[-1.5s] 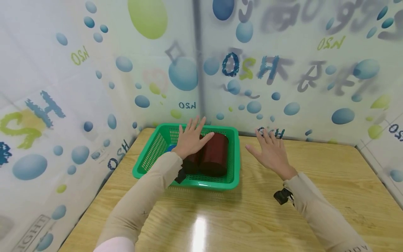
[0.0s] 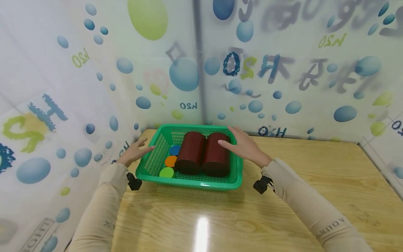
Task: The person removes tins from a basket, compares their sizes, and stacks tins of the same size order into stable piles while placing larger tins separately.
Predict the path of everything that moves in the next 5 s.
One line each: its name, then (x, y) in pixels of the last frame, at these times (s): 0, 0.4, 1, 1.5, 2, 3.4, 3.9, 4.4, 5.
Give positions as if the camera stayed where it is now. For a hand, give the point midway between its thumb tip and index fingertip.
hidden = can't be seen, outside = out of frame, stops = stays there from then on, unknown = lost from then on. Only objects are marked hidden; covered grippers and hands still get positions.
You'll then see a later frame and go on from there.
right hand: (220, 134) (217, 130) (215, 129) (213, 131) (214, 136) stops

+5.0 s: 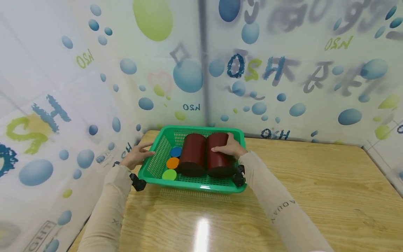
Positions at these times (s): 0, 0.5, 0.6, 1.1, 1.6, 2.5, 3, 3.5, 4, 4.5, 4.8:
large dark red tin: (220, 155) (222, 147) (223, 144) (233, 129) (279, 126) (318, 153) (320, 156) (321, 160) stops
right hand: (217, 141) (221, 133) (222, 131) (238, 116) (289, 114) (323, 145) (324, 150) (327, 158) (327, 162) (337, 161) (336, 148)

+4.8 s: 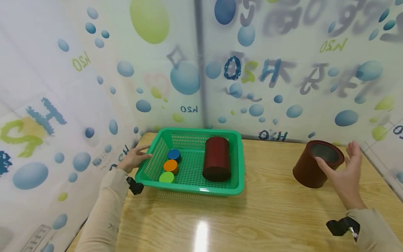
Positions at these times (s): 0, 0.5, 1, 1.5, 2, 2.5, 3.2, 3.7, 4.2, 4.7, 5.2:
large dark red tin: (217, 158) (217, 158) (217, 158) (217, 158) (205, 157) (207, 157) (210, 157) (209, 146) (221, 135) (252, 136) (288, 170)
right hand: (333, 150) (264, 122) (217, 122) (209, 137) (208, 142) (208, 144) (211, 143) (213, 133) (230, 121) (265, 121) (301, 155)

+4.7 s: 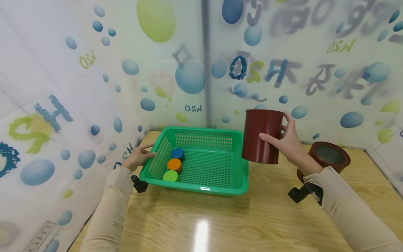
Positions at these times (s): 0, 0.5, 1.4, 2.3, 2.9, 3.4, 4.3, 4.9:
large dark red tin: (262, 137) (296, 171) (312, 193) (327, 194) (330, 189) (323, 188) stops
right hand: (271, 122) (306, 156) (321, 183) (336, 194) (342, 194) (357, 188) (263, 131) (197, 122)

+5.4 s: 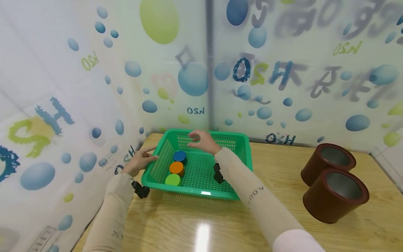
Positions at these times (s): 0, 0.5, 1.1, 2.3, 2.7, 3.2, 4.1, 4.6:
small blue-lidded tin: (180, 157) (180, 157) (180, 156) (188, 155) (189, 144) (218, 128) (268, 151) (266, 173)
right hand: (184, 141) (179, 152) (177, 155) (183, 153) (185, 142) (215, 126) (266, 149) (263, 170)

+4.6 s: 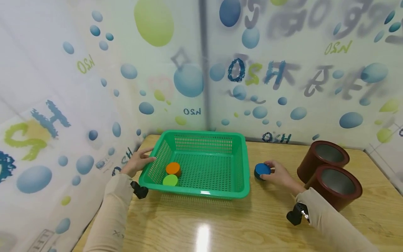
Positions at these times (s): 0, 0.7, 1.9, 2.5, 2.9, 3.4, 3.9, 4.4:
right hand: (259, 169) (258, 176) (250, 147) (199, 141) (180, 143) (173, 160) (172, 166) (171, 168)

